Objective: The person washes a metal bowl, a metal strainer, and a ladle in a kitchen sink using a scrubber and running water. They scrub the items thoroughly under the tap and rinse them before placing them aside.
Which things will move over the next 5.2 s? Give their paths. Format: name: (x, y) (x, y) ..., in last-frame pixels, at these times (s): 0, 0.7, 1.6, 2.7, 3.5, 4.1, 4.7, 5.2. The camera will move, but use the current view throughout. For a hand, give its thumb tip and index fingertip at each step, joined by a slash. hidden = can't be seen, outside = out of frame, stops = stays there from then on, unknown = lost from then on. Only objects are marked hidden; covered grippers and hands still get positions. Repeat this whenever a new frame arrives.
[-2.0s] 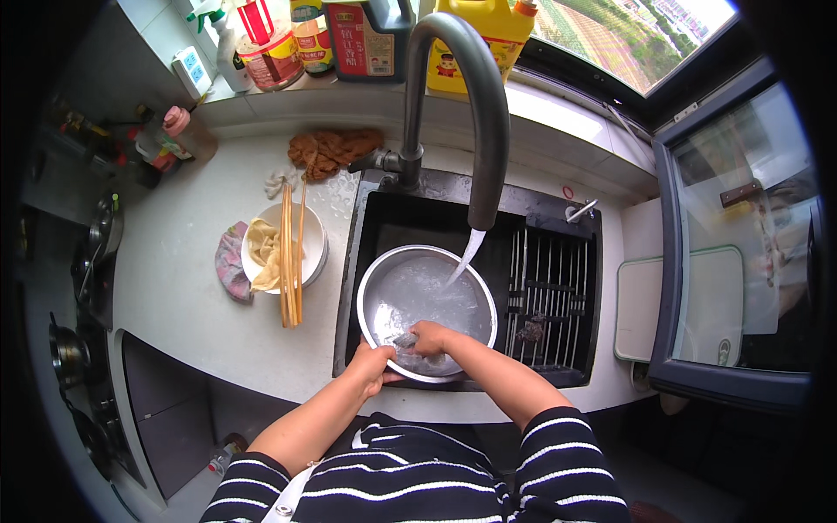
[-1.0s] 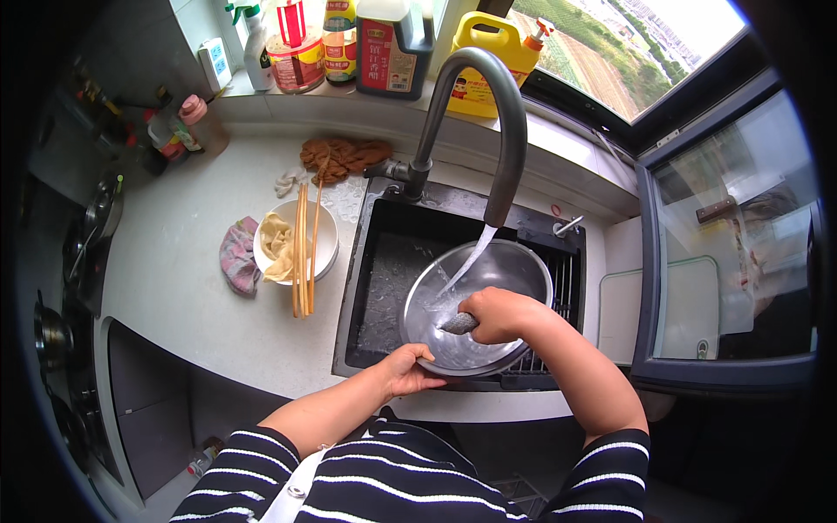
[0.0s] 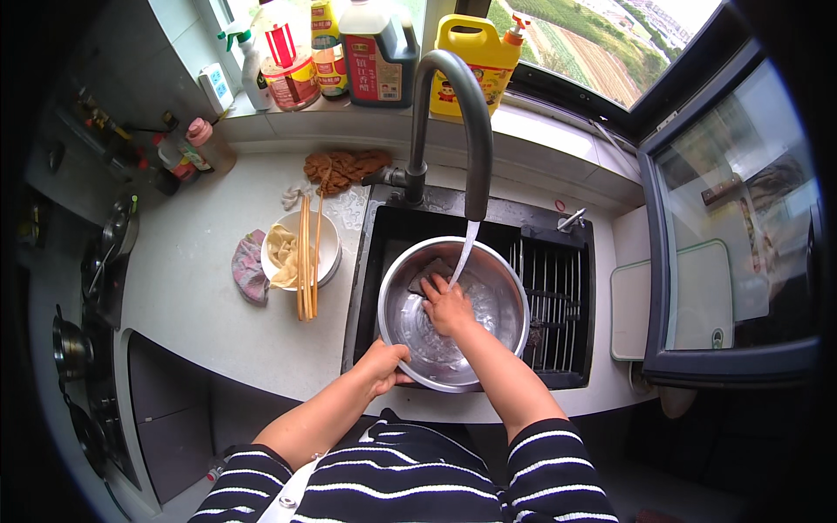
stainless steel bowl: (452, 314) (462, 322) (447, 309) (444, 304) (447, 300) (443, 301) (442, 323) (432, 302)
gray scrubbing cloth: (430, 277) (437, 281) hidden (385, 309) (422, 344) (412, 346) (429, 279) (412, 360)
left hand: (408, 358)/(411, 341) (413, 362)/(416, 346) (401, 349)/(401, 328) (399, 354)/(402, 330) (402, 348)/(396, 317) (400, 349)/(394, 318) (399, 369)/(405, 356) (392, 347)/(384, 320)
right hand: (427, 305)/(427, 280) (446, 272)/(451, 275) (456, 292)/(457, 279) (379, 310)/(380, 297) (416, 351)/(427, 341) (415, 357)/(422, 345) (442, 306)/(427, 289) (414, 356)/(408, 359)

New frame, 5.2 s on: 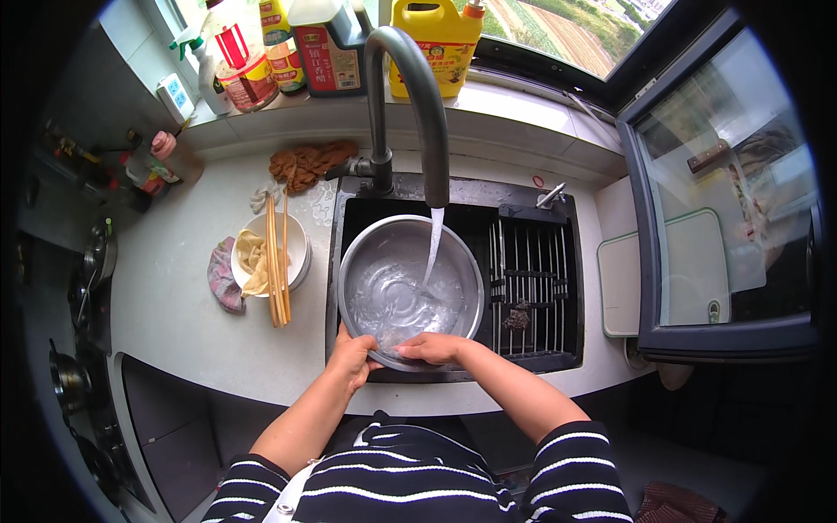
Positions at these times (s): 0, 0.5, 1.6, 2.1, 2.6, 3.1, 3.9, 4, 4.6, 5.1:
stainless steel bowl: (411, 293) (407, 305) (430, 315) (433, 326) (430, 327) (429, 326) (424, 323) (426, 324) (421, 321) (433, 330)
gray scrubbing cloth: (396, 354) (451, 267) (406, 258) (452, 247) (440, 371) (413, 315) (424, 340) (439, 356) (407, 317) (378, 350)
left hand: (373, 345)/(364, 316) (369, 356)/(361, 327) (381, 360)/(386, 343) (384, 367)/(394, 355) (388, 365)/(394, 357) (391, 370)/(395, 358) (393, 366)/(396, 356) (394, 366)/(397, 356) (391, 365)/(395, 357) (397, 373)/(399, 358)
right hand: (398, 351)/(393, 353) (457, 309)/(447, 286) (409, 292)/(411, 286) (434, 279)/(430, 269) (456, 380)/(440, 372) (423, 322)/(414, 299) (430, 348)/(419, 329) (450, 359)/(435, 345) (416, 312)/(410, 308) (379, 358)/(374, 345)

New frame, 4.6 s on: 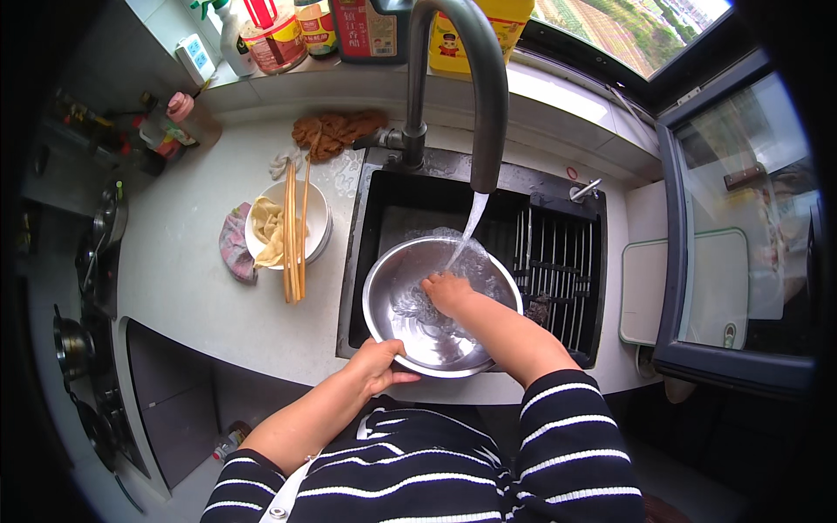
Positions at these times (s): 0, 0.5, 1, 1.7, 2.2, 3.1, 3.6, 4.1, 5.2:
stainless steel bowl: (442, 306) (452, 316) (458, 318) (458, 319) (454, 317) (445, 310) (440, 312) (444, 315) (453, 319)
gray scrubbing cloth: (425, 298) (394, 331) (395, 259) (418, 247) (439, 241) (399, 358) (491, 328) (401, 294) (457, 287)
left hand: (407, 349)/(411, 340) (411, 358)/(414, 341) (414, 357)/(418, 345) (412, 359)/(417, 347) (413, 359)/(417, 345) (397, 330)/(409, 339) (400, 357)/(405, 347) (403, 362)/(407, 348) (404, 300)/(389, 300)
right hand: (435, 294)/(429, 288) (394, 340)/(389, 325) (395, 270)/(403, 253) (410, 249)/(428, 247) (435, 242)/(451, 251) (409, 374)/(406, 359) (490, 345)/(507, 339) (412, 324)/(402, 296) (445, 302)/(485, 290)

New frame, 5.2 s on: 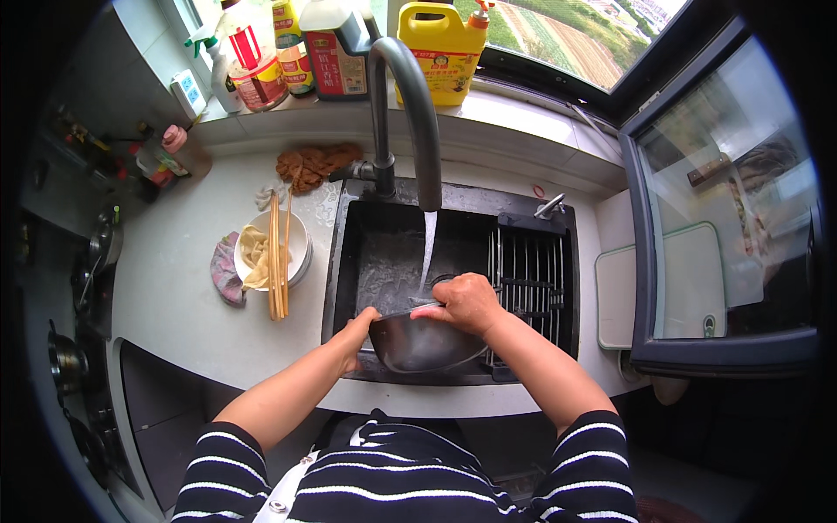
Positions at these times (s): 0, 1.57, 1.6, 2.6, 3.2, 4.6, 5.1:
stainless steel bowl: (426, 335) (407, 303) (409, 301) (400, 287) (400, 294) (401, 278) (411, 287)
gray scrubbing cloth: (426, 303) (424, 242) (431, 239) (449, 255) (420, 227) hidden hidden
left hand: (380, 319)/(368, 321) (364, 288)/(378, 312) (362, 290)/(379, 310) (334, 269)/(362, 287) (348, 266)/(375, 298) (372, 232)/(401, 236) (379, 245)/(407, 253)
right hand: (415, 318)/(453, 305) (427, 243)/(425, 237) (433, 237)/(428, 238) (452, 257)/(454, 241) (408, 252)/(409, 234) (412, 301)/(401, 276) (404, 280)/(397, 255)

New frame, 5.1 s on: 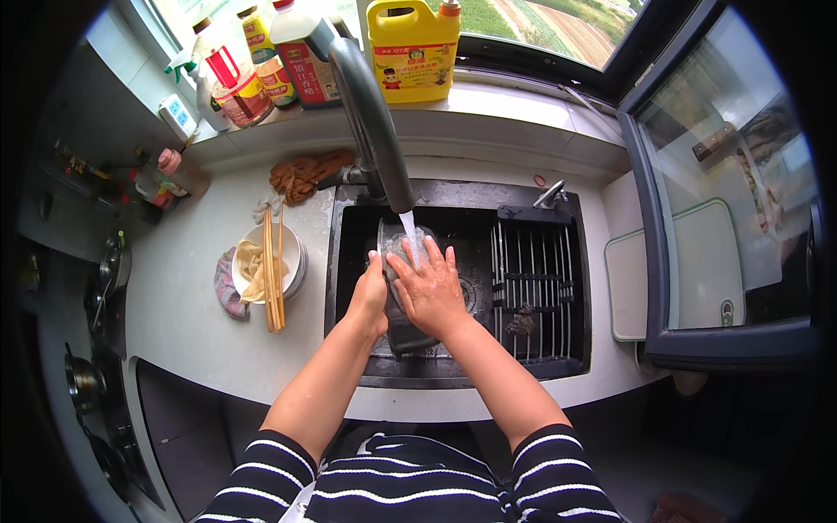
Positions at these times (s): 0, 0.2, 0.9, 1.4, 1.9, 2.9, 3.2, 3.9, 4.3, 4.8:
stainless steel bowl: (408, 290) (402, 293) (398, 289) (391, 289) (400, 294) (414, 264) (406, 268) (430, 295) (410, 298) (424, 290)
gray scrubbing cloth: hidden (391, 231) (425, 290) (426, 266) (427, 241) (468, 284) (453, 310) (497, 249) (428, 276) (437, 311)
left hand: (372, 250)/(403, 256) (364, 255)/(390, 268) (344, 267)/(367, 281) (350, 268)/(373, 283) (356, 279)/(381, 297) (343, 265)/(378, 259) (332, 282)/(363, 275) (359, 300)/(378, 310) (364, 262)/(388, 285) (371, 316)/(384, 302)
right hand: (400, 284)/(391, 259) (396, 240)/(394, 225) (426, 281)/(426, 252) (410, 293)/(418, 259) (434, 262)/(433, 238) (447, 293)/(481, 283) (440, 317)/(466, 303) (489, 241)/(481, 254) (419, 297)/(428, 271) (444, 321)/(444, 307)

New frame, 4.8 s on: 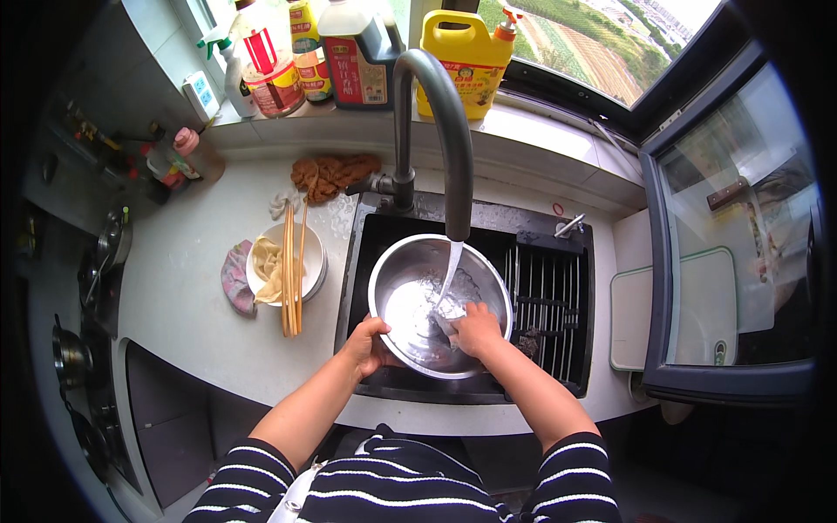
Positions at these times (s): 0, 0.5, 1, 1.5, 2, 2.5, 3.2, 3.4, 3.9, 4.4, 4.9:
stainless steel bowl: (439, 306) (461, 324) (452, 303) (445, 320) (456, 326) (447, 327) (428, 320) (407, 301) (397, 288) (424, 302) (450, 312)
gray scrubbing cloth: (447, 327) (445, 256) (406, 356) (496, 266) (413, 368) (457, 358) (485, 281) (497, 318) (494, 299) (544, 301) (542, 308)
left hand: (389, 328)/(399, 314) (408, 353)/(407, 315) (399, 326)/(412, 321) (392, 347)/(401, 322) (397, 358)/(405, 332) (395, 352)/(409, 341) (388, 358)/(375, 323) (387, 346)/(350, 305) (391, 335)/(339, 284) (383, 337)/(367, 307) (383, 336)/(401, 328)
right hand: (454, 337)/(454, 323) (450, 248)/(457, 249) (404, 368)/(400, 336) (486, 302)/(481, 289) (421, 372)/(409, 364) (477, 363)/(465, 357) (485, 295)/(490, 282) (505, 309)/(505, 296) (504, 294)/(498, 294) (564, 298)/(563, 274) (507, 351)/(501, 345)

